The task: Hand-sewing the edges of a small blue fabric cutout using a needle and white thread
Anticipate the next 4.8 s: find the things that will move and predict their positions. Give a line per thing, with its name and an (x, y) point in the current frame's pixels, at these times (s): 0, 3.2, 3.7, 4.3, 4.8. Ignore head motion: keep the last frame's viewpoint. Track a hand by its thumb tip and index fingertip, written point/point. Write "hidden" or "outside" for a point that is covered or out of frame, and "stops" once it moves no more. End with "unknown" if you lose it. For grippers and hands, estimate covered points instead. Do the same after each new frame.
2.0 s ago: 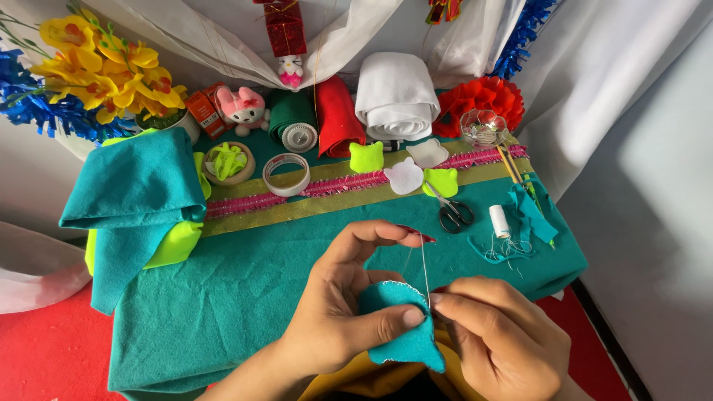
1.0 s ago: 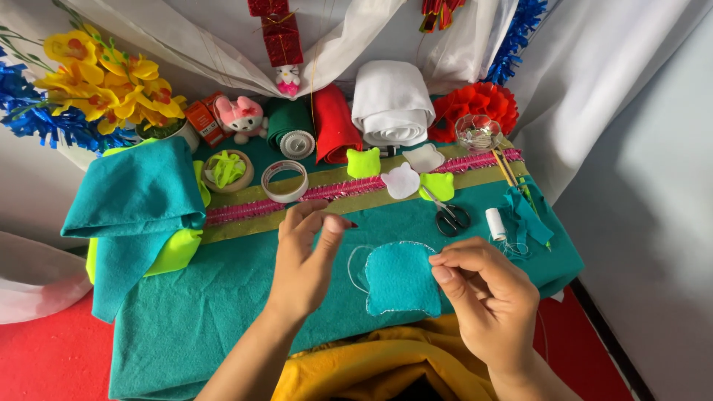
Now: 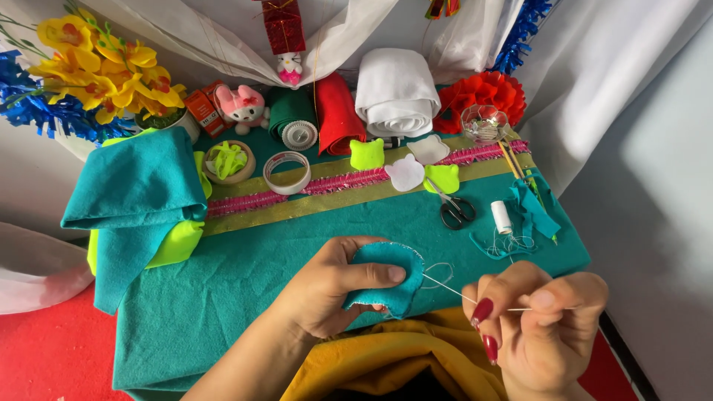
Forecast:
small blue fabric cutout: (387, 276) (337, 263) (336, 262) (340, 262) (348, 282)
sewing needle with white thread: (490, 305) hidden hidden (526, 277) (418, 319)
left hand: (402, 275)/(402, 264) (346, 263)/(355, 253) (344, 261)/(349, 255) (349, 261)/(355, 245) (355, 279)/(367, 264)

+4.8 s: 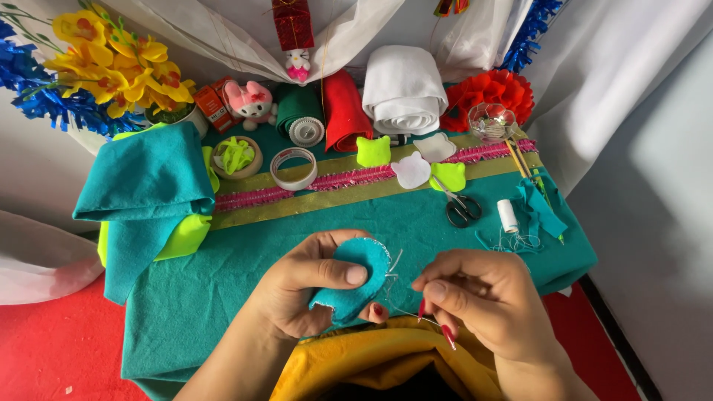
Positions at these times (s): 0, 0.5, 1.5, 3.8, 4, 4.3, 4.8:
small blue fabric cutout: (355, 278) (358, 291) (370, 274) (314, 228) (317, 231) (337, 259) (356, 275)
sewing needle with white thread: (426, 316) (408, 280) (541, 265) hidden hidden hidden hidden
left hand: (362, 276)/(374, 261) (365, 293)/(369, 282) (354, 283)/(385, 260) (319, 236)/(315, 206) (322, 240)/(321, 208) (335, 259)/(350, 228) (367, 287)/(368, 247)
right hand: (427, 287)/(418, 288) (441, 262)/(432, 269) outside/(705, 276) unknown

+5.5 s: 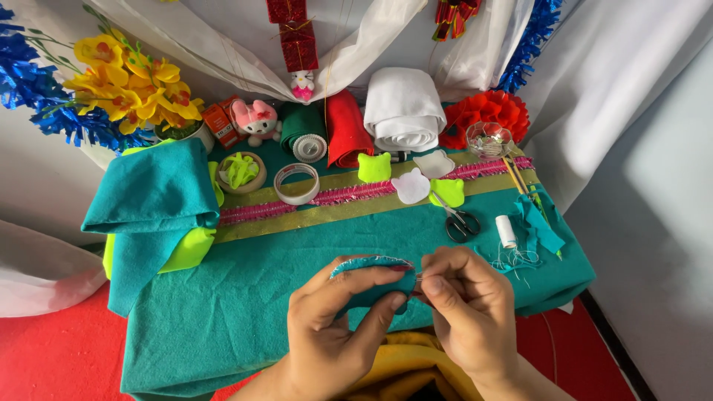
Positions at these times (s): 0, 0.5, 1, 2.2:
small blue fabric cutout: (377, 281) (381, 280) (396, 291) (387, 306)
sewing needle with white thread: (419, 276) (425, 278) (440, 273) (411, 287)
left hand: (402, 292)/(400, 276) (402, 299)/(396, 266) (391, 297)/(408, 266) (374, 322)/(396, 280)
right hand: (429, 280)/(430, 278) (425, 291)/(423, 280) (497, 267)/(481, 271) (418, 288)/(416, 278)

